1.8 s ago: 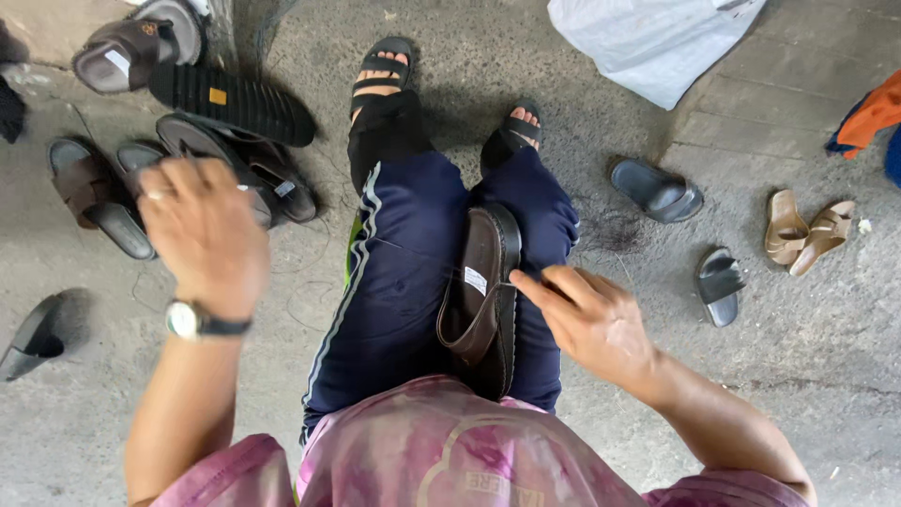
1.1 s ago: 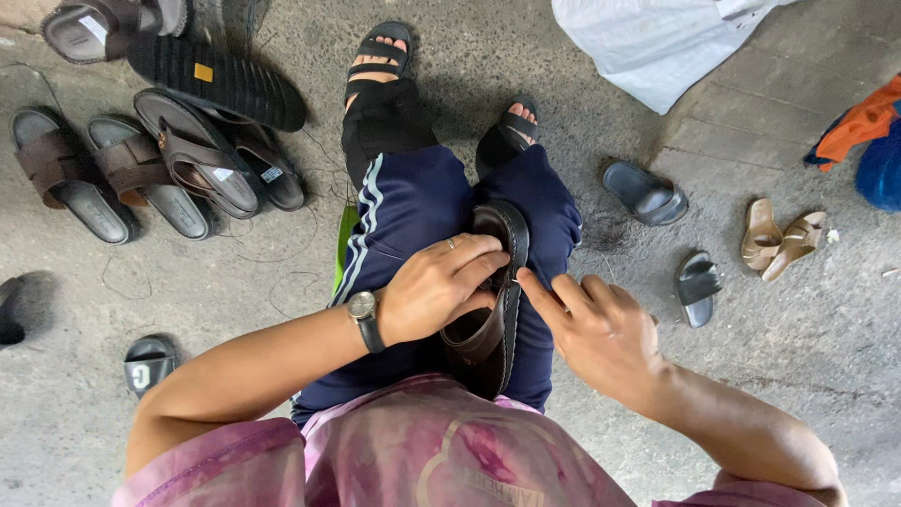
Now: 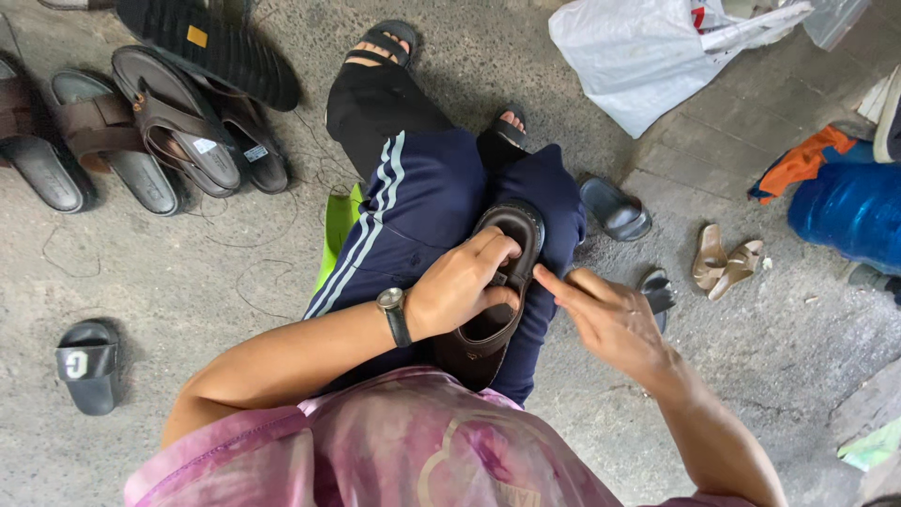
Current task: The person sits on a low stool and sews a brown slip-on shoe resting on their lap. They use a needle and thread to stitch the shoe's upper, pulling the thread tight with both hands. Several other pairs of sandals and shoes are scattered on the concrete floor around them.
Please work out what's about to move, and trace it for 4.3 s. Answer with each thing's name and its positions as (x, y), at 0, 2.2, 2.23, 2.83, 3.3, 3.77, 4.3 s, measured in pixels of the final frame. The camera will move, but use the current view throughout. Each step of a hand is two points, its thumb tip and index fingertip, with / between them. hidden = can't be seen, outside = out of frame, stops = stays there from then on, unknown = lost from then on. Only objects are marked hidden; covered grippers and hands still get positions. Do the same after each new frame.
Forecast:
brown slip-on sandal with black sole: (493, 293) (465, 268) (465, 268) (499, 293) (518, 293) (502, 286) (492, 288)
stitching awl needle: (542, 283) (540, 328) (544, 335) (552, 301) (549, 296) (665, 307) hidden
thin dark sewing thread: hidden hidden hidden (536, 288) (529, 286) (595, 282) (428, 232)
right hand: (562, 298)/(537, 272) (539, 354)/(549, 339) (545, 358)/(556, 344) (544, 313)/(545, 304) (530, 295)/(526, 290) (651, 313)/(634, 324) unknown

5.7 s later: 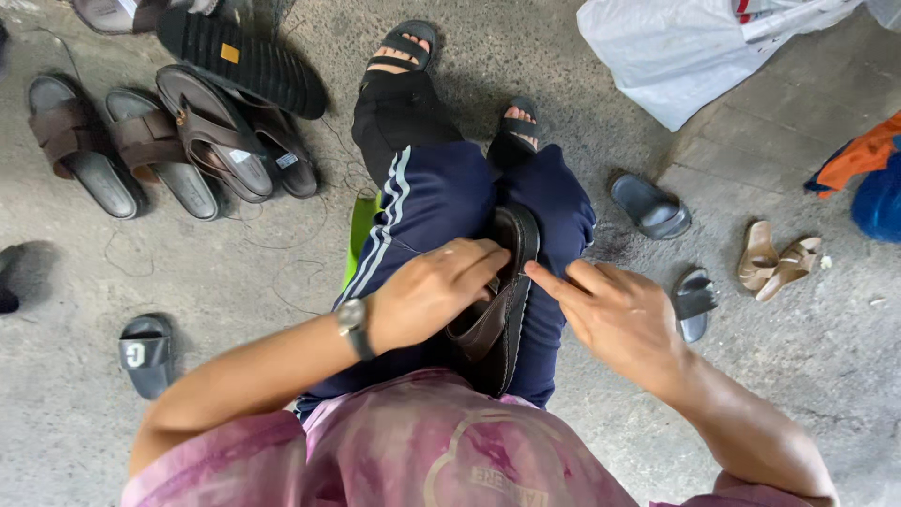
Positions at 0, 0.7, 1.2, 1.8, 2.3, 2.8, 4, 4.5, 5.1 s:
stitching awl needle: (527, 275) (529, 278) (540, 284) (555, 292) (531, 288) (575, 306) (536, 271) (524, 270) (553, 278)
left hand: (494, 288)/(504, 259) (500, 285)/(513, 276) (529, 289)/(549, 259) (482, 308)/(504, 235) (509, 290)/(514, 253) (487, 247)/(490, 228) (506, 281)/(518, 247) (516, 285)/(504, 268) (521, 285)/(530, 251)
right hand: (565, 288)/(538, 274) (533, 288)/(535, 277) (612, 314)/(561, 280) (533, 313)/(535, 300) (530, 297)/(527, 294) (573, 295)/(579, 247) (573, 283)/(544, 268) (542, 280)/(535, 273) (596, 301)/(554, 268)

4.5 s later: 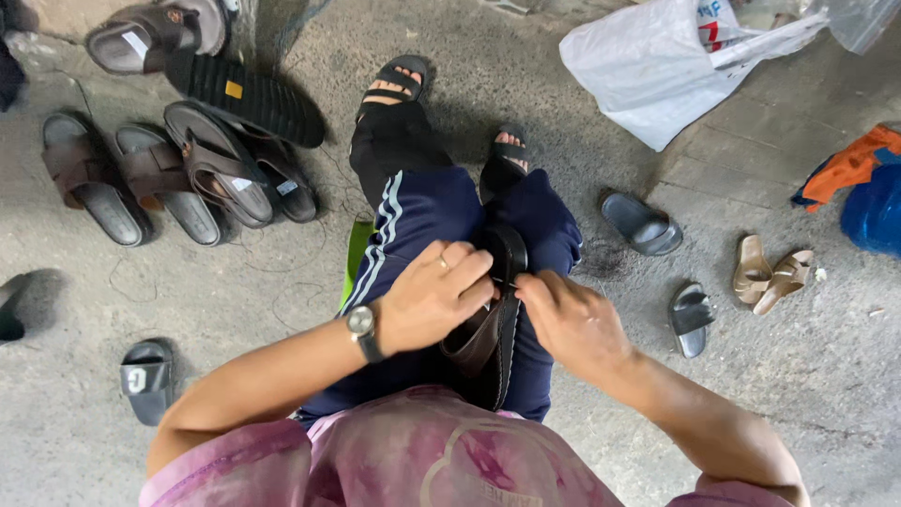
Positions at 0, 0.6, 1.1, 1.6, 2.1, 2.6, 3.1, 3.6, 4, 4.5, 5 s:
stitching awl needle: (511, 284) (537, 291) (513, 305) (778, 277) (536, 295) (529, 282) (516, 278) (515, 279) (543, 301) (527, 325) (533, 316)
thin dark sewing thread: hidden hidden (487, 305) (511, 287) (537, 267) (429, 253) (462, 264) (497, 276) (499, 292) (502, 317) hidden
left hand: (501, 298)/(490, 283) (508, 299)/(514, 266) (483, 326)/(503, 257) (338, 175)/(360, 145) (478, 197)/(491, 208) (267, 156)/(228, 128) (511, 298)/(500, 266) (493, 294)/(493, 266) (504, 288)/(510, 244) (486, 321)/(507, 258) (415, 202)/(397, 217)
right hand: (528, 294)/(521, 287) (579, 313)/(537, 282) (508, 308)/(500, 308) (745, 247)/(758, 235) (535, 266)/(513, 254) (554, 292)/(527, 276) (541, 286)/(524, 279) (544, 296)/(519, 272) (550, 312)/(542, 289) (521, 321)/(513, 316) (787, 266)/(795, 272)

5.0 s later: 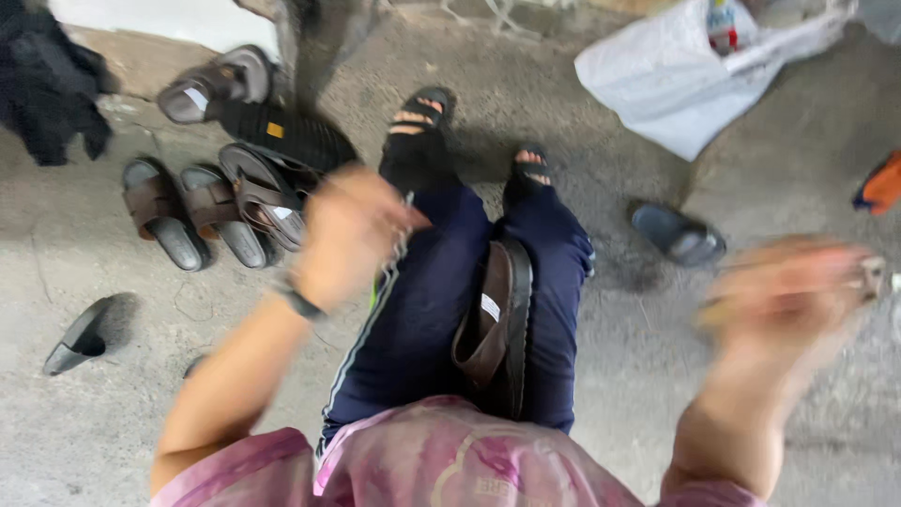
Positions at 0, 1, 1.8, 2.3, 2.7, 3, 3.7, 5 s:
stitching awl needle: (532, 320) (543, 299) (524, 285) (528, 286) (532, 300) (531, 292) (616, 303) (531, 273)
left hand: (417, 215)/(400, 229) (440, 241)/(452, 242) (507, 301)/(488, 295) (507, 295)/(509, 275) (495, 306)/(506, 254) (506, 299)/(511, 247) (443, 253)/(446, 214) (517, 305)/(506, 252)
right hand: (801, 265)/(810, 271) (555, 305)/(542, 277) (535, 288)/(530, 279) (580, 299)/(531, 272) (515, 304)/(511, 302) (518, 299)/(521, 293) (616, 286)/(615, 272) (567, 283)/(537, 267)

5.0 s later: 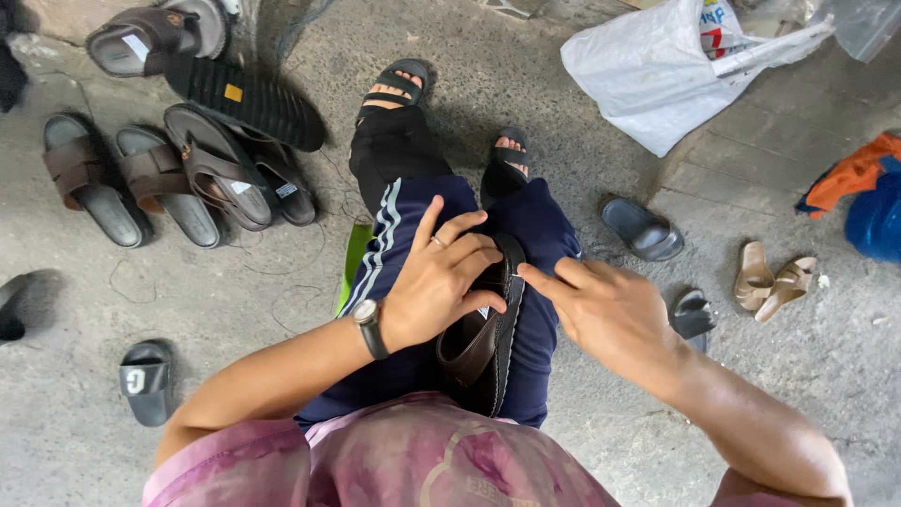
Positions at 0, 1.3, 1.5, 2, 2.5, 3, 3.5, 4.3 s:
stitching awl needle: (521, 277) (529, 284) (518, 275) (517, 277) (515, 277) (530, 290) (560, 290) (546, 300)
thin dark sewing thread: hidden (492, 282) (493, 281) (494, 278) (496, 276) hidden hidden (510, 272)
left hand: (507, 312)/(497, 256) (456, 283)/(483, 258) (488, 308)/(497, 256) (504, 312)/(485, 307) (503, 293)/(497, 251) (495, 314)/(493, 241) (509, 299)/(501, 252) (477, 270)/(458, 284)
right hand: (558, 290)/(527, 271) (565, 291)/(530, 276) (556, 285)/(525, 274) (527, 285)/(526, 280) (543, 291)/(520, 272) (523, 300)/(522, 294) (542, 293)/(540, 287) (533, 286)/(521, 264)

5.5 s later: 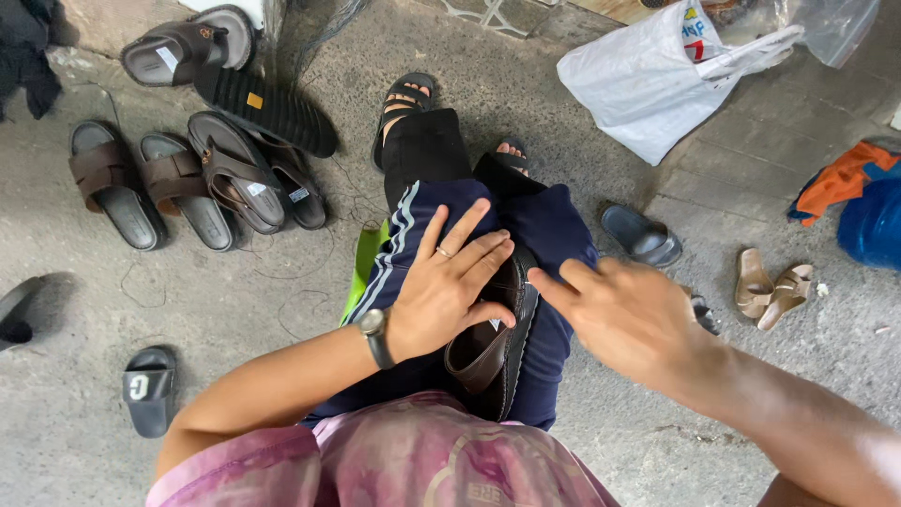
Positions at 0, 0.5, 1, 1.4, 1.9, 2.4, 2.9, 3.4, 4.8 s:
brown slip-on sandal with black sole: (493, 332) (532, 336) (529, 327) (506, 310) (504, 304) (501, 291) (505, 296) (507, 301) (506, 306)
stitching awl needle: (532, 283) (567, 342) (578, 346) (533, 329) (525, 321) (525, 315) (541, 343) (545, 331) (521, 335)
thin dark sewing thread: hidden (384, 313) (441, 312) (476, 310) (509, 309) (503, 300) (517, 311) (531, 322) hidden
left hand: (517, 326)/(509, 244) (560, 391)/(577, 324) (553, 344)/(591, 323) (518, 334)/(512, 318) (504, 334)/(493, 336) (502, 320)/(499, 295) (515, 318)/(528, 295) (521, 322)/(543, 298) (491, 347)/(523, 257)
right hand: (575, 294)/(537, 276) (581, 354)/(578, 339) (568, 358)/(576, 341) (535, 342)/(537, 324) (530, 332)/(531, 317) (531, 322)/(529, 311) (546, 362)/(545, 335) (544, 329)/(532, 332) (530, 346)/(546, 328)

